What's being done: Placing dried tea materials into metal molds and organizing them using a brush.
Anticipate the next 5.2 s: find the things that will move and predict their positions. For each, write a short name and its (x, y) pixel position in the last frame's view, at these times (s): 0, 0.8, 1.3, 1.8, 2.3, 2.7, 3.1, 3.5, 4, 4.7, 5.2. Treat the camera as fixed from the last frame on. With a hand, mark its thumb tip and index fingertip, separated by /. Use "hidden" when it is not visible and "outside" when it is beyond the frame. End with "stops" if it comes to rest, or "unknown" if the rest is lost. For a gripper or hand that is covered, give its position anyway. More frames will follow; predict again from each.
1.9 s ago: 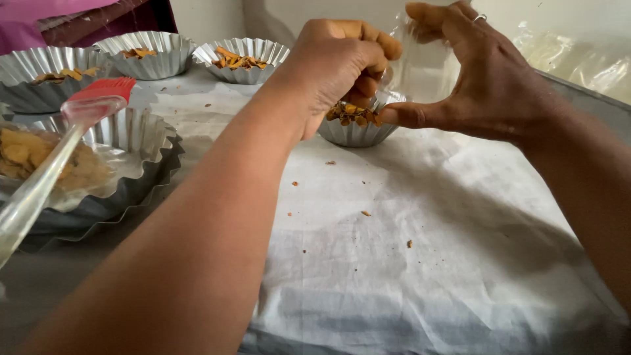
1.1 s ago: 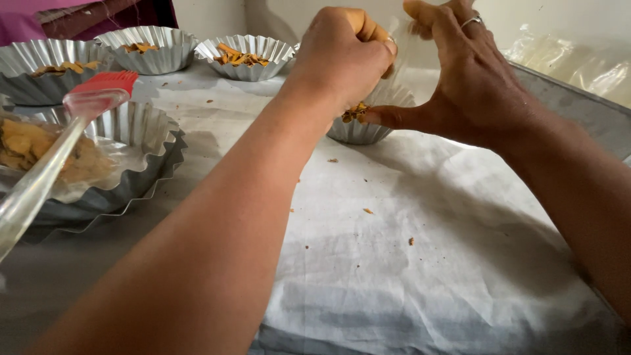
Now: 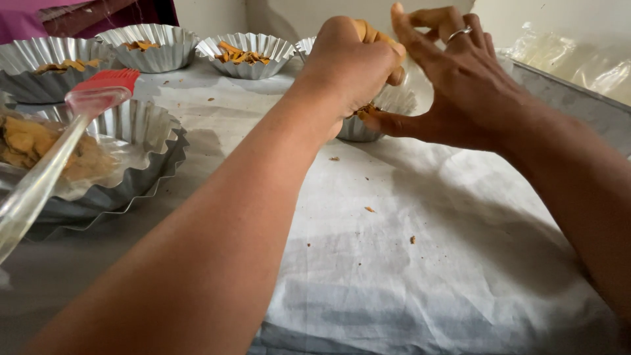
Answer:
small clear plastic bag: (414, 71) (422, 51) (434, 44) (433, 31) (446, 53) (446, 59) (451, 47) (463, 43) (451, 45) (439, 40) (426, 61)
left hand: (396, 53)/(398, 69) (431, 64)/(420, 81) (409, 68)/(413, 67) (407, 56)/(408, 29) (421, 67)/(434, 43) (389, 78)/(450, 52) (418, 61)/(462, 44) (434, 51)/(461, 51) (429, 46)/(449, 48) (331, 54)/(338, 67) (367, 121)/(350, 122)
right hand: (378, 128)/(395, 10) (418, 43)/(434, 74) (427, 50)/(462, 78) (448, 46)/(467, 70) (407, 136)/outside (410, 109)/(435, 19) (406, 102)/(437, 38) (409, 89)/(455, 19) (401, 93)/(439, 16) (412, 83)/(429, 18) (411, 105)/(415, 43)

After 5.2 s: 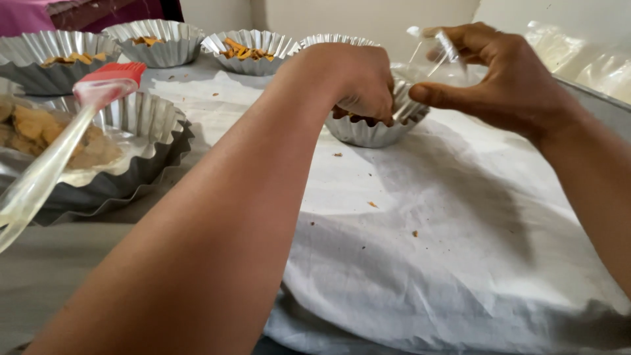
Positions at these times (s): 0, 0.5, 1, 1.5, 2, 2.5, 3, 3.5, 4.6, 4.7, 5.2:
small clear plastic bag: (436, 59) (436, 65) (429, 68) (431, 68) (432, 64) (434, 66) (433, 77) (429, 73) (419, 77) (419, 77) (423, 71)
bunch of dried orange-brown tea pieces: (355, 117) (365, 123) (378, 126) (380, 127) (383, 124) (377, 67) (386, 56) (401, 57) (411, 74) (415, 72) (424, 69)
left hand: (375, 118)/(357, 120) (387, 133)/(374, 124) (400, 135)/(385, 117) (391, 134)/(377, 127) (375, 117)/(382, 128) (377, 67)/(377, 55) (383, 48)/(387, 37) (408, 52)/(400, 52) (401, 51)/(400, 67) (393, 47)/(399, 69) (401, 38)/(407, 47)
right hand: (419, 103)/(425, 41) (422, 107)/(430, 51) (420, 111)/(423, 54) (419, 115)/(423, 55) (420, 110)/(428, 50) (418, 117)/(432, 50) (407, 128)/(424, 48) (410, 119)/(428, 42) (397, 115)/(413, 51) stops

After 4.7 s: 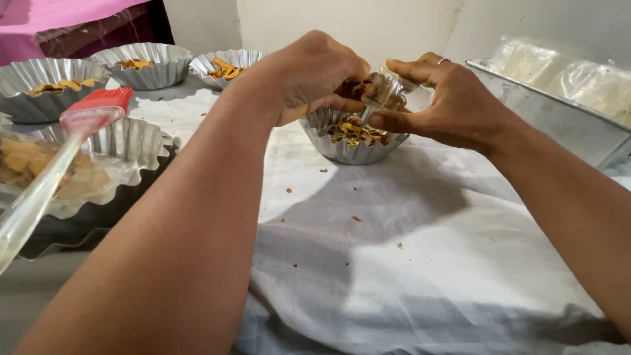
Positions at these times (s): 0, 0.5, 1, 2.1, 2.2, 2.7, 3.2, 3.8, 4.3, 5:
small clear plastic bag: (394, 95) (398, 89) (399, 80) (406, 60) (414, 56) (405, 66) (400, 76) (400, 81) stops
bunch of dried orange-brown tea pieces: (383, 95) (394, 91) (398, 89) (420, 74) (428, 71) (419, 80) (414, 87) (412, 94) (406, 96) (407, 91)
left hand: (367, 70)/(374, 89) (373, 61)/(380, 68) (355, 34)/(355, 40) (358, 58)/(358, 73) (364, 128)/(361, 118) (364, 147)/(339, 151) (349, 133)/(339, 136) (373, 60)/(366, 64) (381, 29)/(360, 70) (377, 41)/(378, 54)
right hand: (375, 132)/(390, 69) (375, 129)/(390, 67) (372, 119)/(387, 67) (384, 96)/(419, 90) (393, 90)/(416, 77) (387, 103)/(409, 89) (389, 116)/(394, 71) (382, 127)/(389, 60) (378, 127)/(377, 70) (376, 116)/(398, 101)

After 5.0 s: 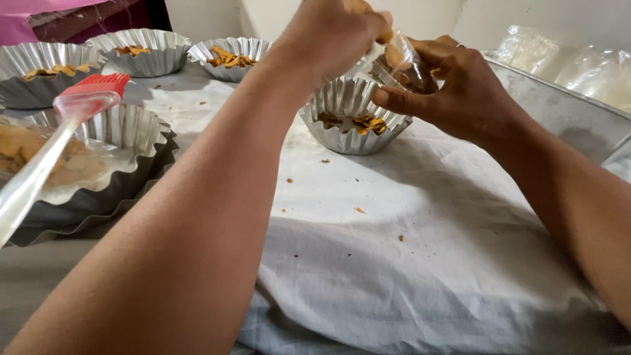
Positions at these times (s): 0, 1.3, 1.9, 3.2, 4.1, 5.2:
small clear plastic bag: (404, 67) (422, 43) (412, 52) (402, 65) (399, 77) (412, 73)
bunch of dried orange-brown tea pieces: (413, 77) (438, 61) (430, 67) (419, 80) (422, 88) (426, 86)
left hand: (383, 23)/(383, 38) (350, 112)/(354, 131) (329, 122)/(329, 133) (348, 131)/(335, 127) (335, 117)/(339, 125) (368, 58)/(369, 64)
right hand: (380, 104)/(403, 88) (394, 73)/(430, 80) (389, 84)/(429, 89) (381, 101)/(397, 78) (388, 122)/(395, 69) (391, 115)/(408, 71)

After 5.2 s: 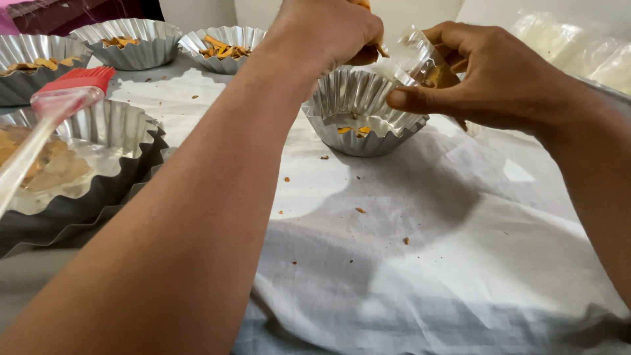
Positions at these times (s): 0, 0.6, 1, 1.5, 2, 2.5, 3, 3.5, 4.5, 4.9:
small clear plastic bag: (419, 62) (415, 60) (414, 62) (413, 66) (416, 66) (417, 64) (418, 56) (424, 55) (433, 53) (430, 56)
bunch of dried orange-brown tea pieces: (434, 76) (433, 75) (432, 77) (431, 79) (430, 78) (428, 75) (431, 69) (437, 70) (447, 66) (443, 69)
left hand: (371, 45)/(372, 52) (384, 36)/(391, 51) (370, 48)/(386, 37) (375, 8)/(396, 21) outside/(402, 31) outside/(400, 26) outside/(405, 11) outside/(440, 82) (353, 127)/(360, 133) (360, 136)/(340, 131)
right hand: (396, 108)/(414, 60) (391, 105)/(410, 64) (390, 108)/(409, 62) (389, 115)/(406, 62) (388, 114)/(409, 62) (387, 110)/(409, 61) (389, 100)/(414, 54) (391, 96)/(417, 74) (403, 85)/(441, 79) (400, 92)/(434, 75)

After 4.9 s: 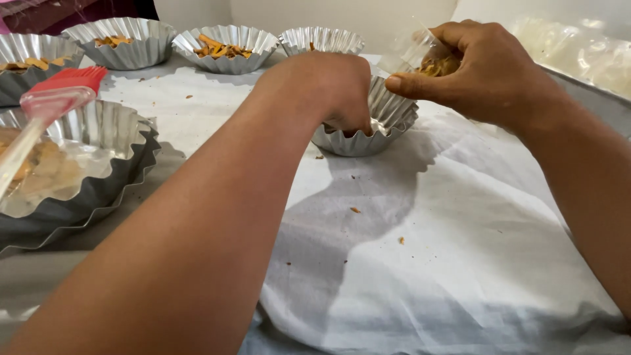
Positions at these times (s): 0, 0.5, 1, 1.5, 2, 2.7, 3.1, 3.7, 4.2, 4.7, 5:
small clear plastic bag: (424, 54) (416, 62) (409, 68) (405, 59) (402, 64) (396, 61) (398, 60) (408, 56) (409, 56) (416, 49) (410, 50)
bunch of dried orange-brown tea pieces: (437, 67) (428, 74) (421, 79) (417, 73) (415, 77) (414, 74) (416, 75) (426, 73) (423, 70) stops
small fluted metal mold: (363, 120) (363, 120) (363, 120) (363, 120) (363, 120) (363, 120) (356, 115) (342, 120) (361, 119) (367, 117) (355, 116)
left hand: (355, 135)/(335, 130) (341, 127)/(340, 130) (364, 45)/(365, 44) (383, 29)/(386, 36) (396, 19)/(389, 68) (303, 103)/(289, 89) (318, 124)/(310, 120) (332, 93)/(345, 99) (350, 120)/(348, 117) (359, 119)/(361, 114) (352, 109)/(355, 102)
right hand: (394, 90)/(429, 73) (390, 109)/(410, 59) (383, 115)/(405, 59) (378, 103)/(396, 66) (375, 107)/(396, 67) (375, 109)/(392, 50) (376, 108)/(394, 51) (386, 99)/(409, 49) (387, 99)/(406, 48) (390, 93)/(406, 44) (390, 92)/(408, 40)

